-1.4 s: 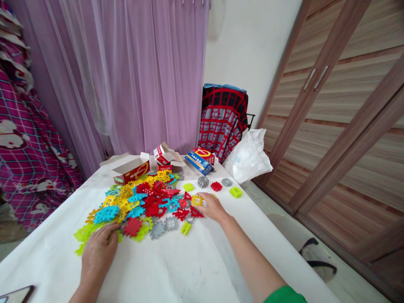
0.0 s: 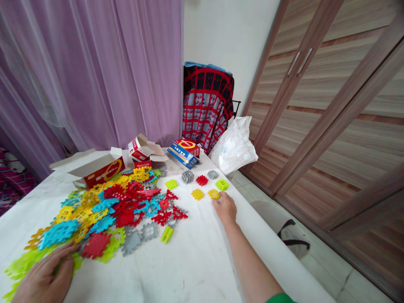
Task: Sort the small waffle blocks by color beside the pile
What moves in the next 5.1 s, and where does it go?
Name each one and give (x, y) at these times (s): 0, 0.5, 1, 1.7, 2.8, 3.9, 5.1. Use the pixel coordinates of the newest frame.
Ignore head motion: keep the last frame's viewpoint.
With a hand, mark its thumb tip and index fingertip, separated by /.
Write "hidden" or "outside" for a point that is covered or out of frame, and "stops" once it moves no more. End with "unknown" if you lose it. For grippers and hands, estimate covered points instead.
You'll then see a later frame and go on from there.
red solid waffle block: (96, 245) (96, 245) (96, 245) (108, 245) (164, 224) (183, 194) (183, 195)
right hand: (215, 199)/(218, 194) (218, 200)/(220, 195) (218, 205)/(218, 200) (215, 207)/(213, 203) (162, 231)/(168, 220) (183, 199)/(186, 196) (159, 214)/(156, 208)

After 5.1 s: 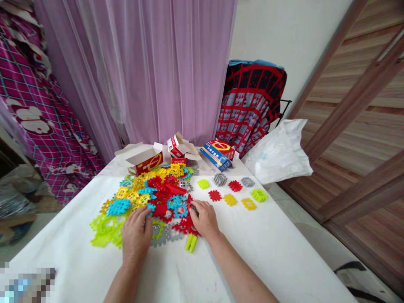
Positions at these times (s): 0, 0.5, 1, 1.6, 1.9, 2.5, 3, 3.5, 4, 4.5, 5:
pile of colorful waffle blocks: (153, 202) (159, 206) (156, 208) (151, 209) (153, 210) (158, 211) (150, 214) (151, 217) (158, 220) (160, 220) (157, 223)
left hand: (149, 216)/(151, 209) (124, 199)/(125, 193) (138, 189)/(137, 185) (134, 186)/(131, 181) (134, 186)/(134, 185) (131, 185)/(135, 181) (129, 184)/(132, 186) (130, 188)/(131, 195) (135, 192)/(133, 187) (137, 189)/(135, 185) (128, 203)/(126, 198)
right hand: (192, 208)/(189, 203) (190, 184)/(188, 180) (171, 177)/(174, 176) (152, 171)/(154, 167) (152, 174)/(157, 177) (176, 174)/(177, 172) (159, 174)/(161, 172) (159, 182)/(163, 188) (183, 193)/(179, 193) (206, 206)/(202, 204) (202, 215)/(201, 207)

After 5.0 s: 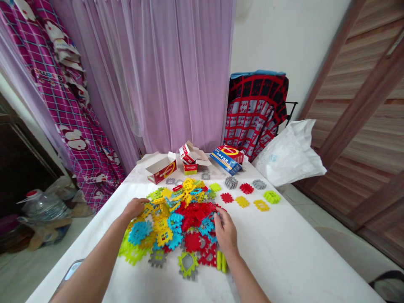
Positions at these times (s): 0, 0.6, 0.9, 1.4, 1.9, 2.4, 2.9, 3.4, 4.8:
blue window waffle block: hidden hidden hidden hidden hidden (176, 239) (176, 239) (177, 227) (227, 221)
left hand: (150, 206)/(147, 202) (156, 231)/(148, 221) (171, 237)/(166, 219) (185, 264)/(174, 229) (189, 286)/(181, 236) (176, 249)/(171, 229) (175, 249)/(170, 233) (179, 235)/(170, 224) (157, 225)/(155, 215)
right hand: (216, 215)/(214, 208) (208, 235)/(213, 218) (191, 215)/(188, 204) (211, 210)/(209, 204) (209, 281)/(208, 234) (208, 229)/(209, 213) (218, 225)/(214, 221) (213, 233)/(208, 236) (231, 231)/(224, 209)

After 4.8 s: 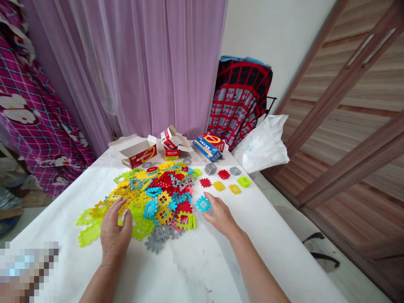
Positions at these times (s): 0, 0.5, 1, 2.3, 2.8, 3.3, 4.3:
blue window waffle block: (203, 204) (210, 206) (211, 205) (257, 196) stops
blue waffle block with open center: (150, 210) (150, 210) (150, 210) (150, 210) (150, 210) (151, 208) (181, 215)
left hand: (130, 210)/(128, 200) (132, 209)/(131, 200) (132, 209)/(130, 200) (131, 210)/(127, 202) (130, 209)/(128, 201) (148, 214)/(145, 208) (147, 215)/(151, 210)
right hand: (206, 212)/(202, 193) (206, 212)/(213, 204) (214, 212)/(215, 202) (258, 201)/(264, 195) (261, 204)/(263, 197) (209, 208)/(203, 203) (205, 214)/(198, 210)

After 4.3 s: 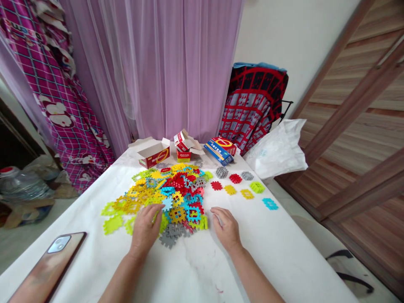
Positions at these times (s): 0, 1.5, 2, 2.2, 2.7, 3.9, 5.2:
blue waffle block with open center: (193, 215) (227, 209) (228, 210) (227, 208) (229, 209) (271, 201) (269, 199)
left hand: (162, 211)/(165, 207) (159, 209)/(160, 204) (160, 210)/(161, 204) (159, 209)/(160, 204) (159, 210)/(160, 204) (157, 209)/(156, 205) (158, 209)/(157, 205)
right hand: (216, 216)/(209, 211) (235, 215)/(222, 204) (226, 215)/(233, 203) (229, 215)/(232, 203) (234, 217)/(235, 202) (271, 206)/(283, 197) (270, 206)/(279, 197)

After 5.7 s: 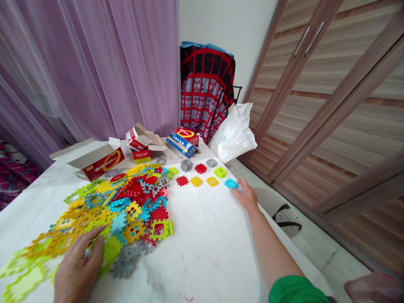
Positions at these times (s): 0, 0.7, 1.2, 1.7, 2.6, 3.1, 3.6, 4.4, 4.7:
light blue solid waffle block: (119, 221) (119, 221) (119, 221) (119, 221) (119, 221) (119, 225) (120, 221) (191, 197) (190, 197)
left hand: (102, 237)/(103, 229) (102, 238)/(104, 230) (102, 238)/(104, 229) (102, 237)/(104, 229) (107, 237)/(111, 232) (87, 239)/(95, 232) (88, 239)/(96, 231) (92, 237)/(97, 230) (92, 236)/(97, 229)
right hand: (233, 189)/(237, 178) (233, 188)/(237, 178) (233, 189)/(237, 178) (234, 186)/(238, 179) (204, 203)/(201, 196) (121, 233)/(116, 219) (120, 231)/(115, 214) (197, 202)/(194, 192) (198, 200)/(195, 194)

